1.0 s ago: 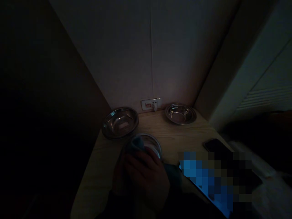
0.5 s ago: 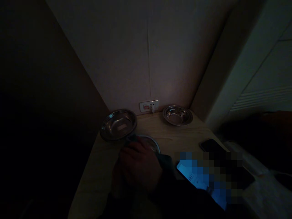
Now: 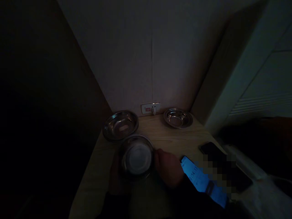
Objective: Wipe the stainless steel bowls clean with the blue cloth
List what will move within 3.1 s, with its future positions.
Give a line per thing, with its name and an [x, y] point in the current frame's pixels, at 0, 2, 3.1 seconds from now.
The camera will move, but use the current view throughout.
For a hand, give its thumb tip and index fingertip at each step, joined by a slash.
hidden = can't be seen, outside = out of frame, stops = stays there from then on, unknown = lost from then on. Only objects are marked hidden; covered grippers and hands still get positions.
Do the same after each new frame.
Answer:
stainless steel bowl: [137, 158] [133, 173] hidden
blue cloth: [156, 161] [132, 161] [160, 163]
left hand: [126, 160]/[123, 151] [103, 168]/[129, 160] unknown
right hand: [157, 150]/[156, 157] [130, 170]/[124, 159] [159, 147]/[149, 146]

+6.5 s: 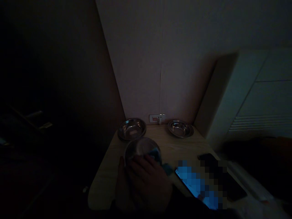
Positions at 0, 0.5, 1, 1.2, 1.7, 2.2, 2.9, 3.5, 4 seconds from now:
stainless steel bowl: [143, 158] [145, 166] [141, 160] [144, 162] [148, 169] [139, 165] [139, 165] [140, 167] [142, 161]
blue cloth: [153, 161] [172, 148] [175, 155] [176, 156] [172, 156] [160, 167] [166, 151] [147, 168] [151, 156]
left hand: [130, 159]/[137, 150] [125, 161]/[132, 158] [149, 176]/[154, 167] [147, 181]/[155, 173] [154, 190]/[160, 179] [148, 157]/[148, 152] [127, 163]/[128, 163] [134, 166]/[137, 161] [132, 158]/[136, 157]
right hand: [130, 189]/[124, 169] [170, 132]/[166, 136] [178, 136]/[172, 139] [180, 138]/[174, 140] [180, 138]/[174, 139] [174, 146]/[166, 148] [172, 154]/[168, 142] [152, 172]/[145, 160] [157, 156]/[154, 148]

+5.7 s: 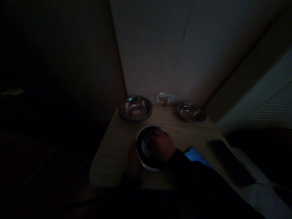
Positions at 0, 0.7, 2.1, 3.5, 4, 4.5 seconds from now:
stainless steel bowl: [153, 148] [158, 150] [154, 154] [156, 148] [157, 150] [172, 168]
blue cloth: [151, 145] [149, 142] [141, 158] [147, 136] [157, 141] [155, 130]
left hand: [140, 143]/[140, 140] [137, 137]/[145, 136] [135, 142]/[139, 143] [138, 139]/[141, 138] [135, 140]/[139, 140] [137, 136]/[144, 138]
right hand: [150, 141]/[148, 142] [148, 135]/[146, 132] [144, 174]/[137, 174] [146, 139]/[142, 137] [154, 151]/[152, 152] [152, 146]/[149, 144]

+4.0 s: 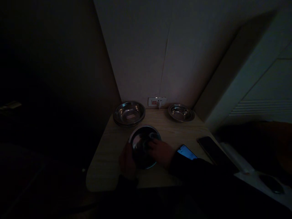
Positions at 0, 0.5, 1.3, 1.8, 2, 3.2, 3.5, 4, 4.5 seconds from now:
stainless steel bowl: [145, 147] [147, 150] [149, 159] [144, 157] [151, 160] [148, 150] [151, 149] [148, 147] [141, 143]
blue cloth: [151, 142] [148, 131] [150, 125] [160, 151] [147, 133] [141, 154] [143, 139] [149, 137] [155, 135]
left hand: [129, 143]/[133, 142] [130, 138]/[137, 140] [133, 138]/[138, 144] [127, 138]/[135, 146] [132, 135]/[138, 150] [126, 136]/[136, 145] [130, 137]/[139, 145] [130, 136]/[137, 143] [122, 136]/[130, 137]
right hand: [148, 152]/[146, 153] [145, 147]/[142, 145] [152, 146]/[147, 144] [162, 156]/[160, 155] [146, 158]/[144, 156] [145, 164]/[138, 162] [142, 149]/[137, 145] [144, 144]/[142, 142] [147, 148]/[142, 145]

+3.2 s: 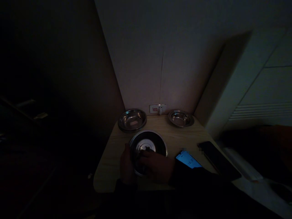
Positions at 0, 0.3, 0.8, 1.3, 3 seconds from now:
stainless steel bowl: [149, 153] [151, 152] [148, 151] [142, 147] [144, 152]
blue cloth: [142, 157] [145, 144] [150, 141] [156, 140] hidden
left hand: [129, 140]/[138, 149] [132, 141]/[141, 149] [132, 140]/[139, 147] [126, 140]/[133, 141] unknown
right hand: [147, 166]/[140, 164] [144, 152]/[139, 149] [146, 148]/[144, 146] [149, 151]/[144, 149] [163, 145]/[155, 142]

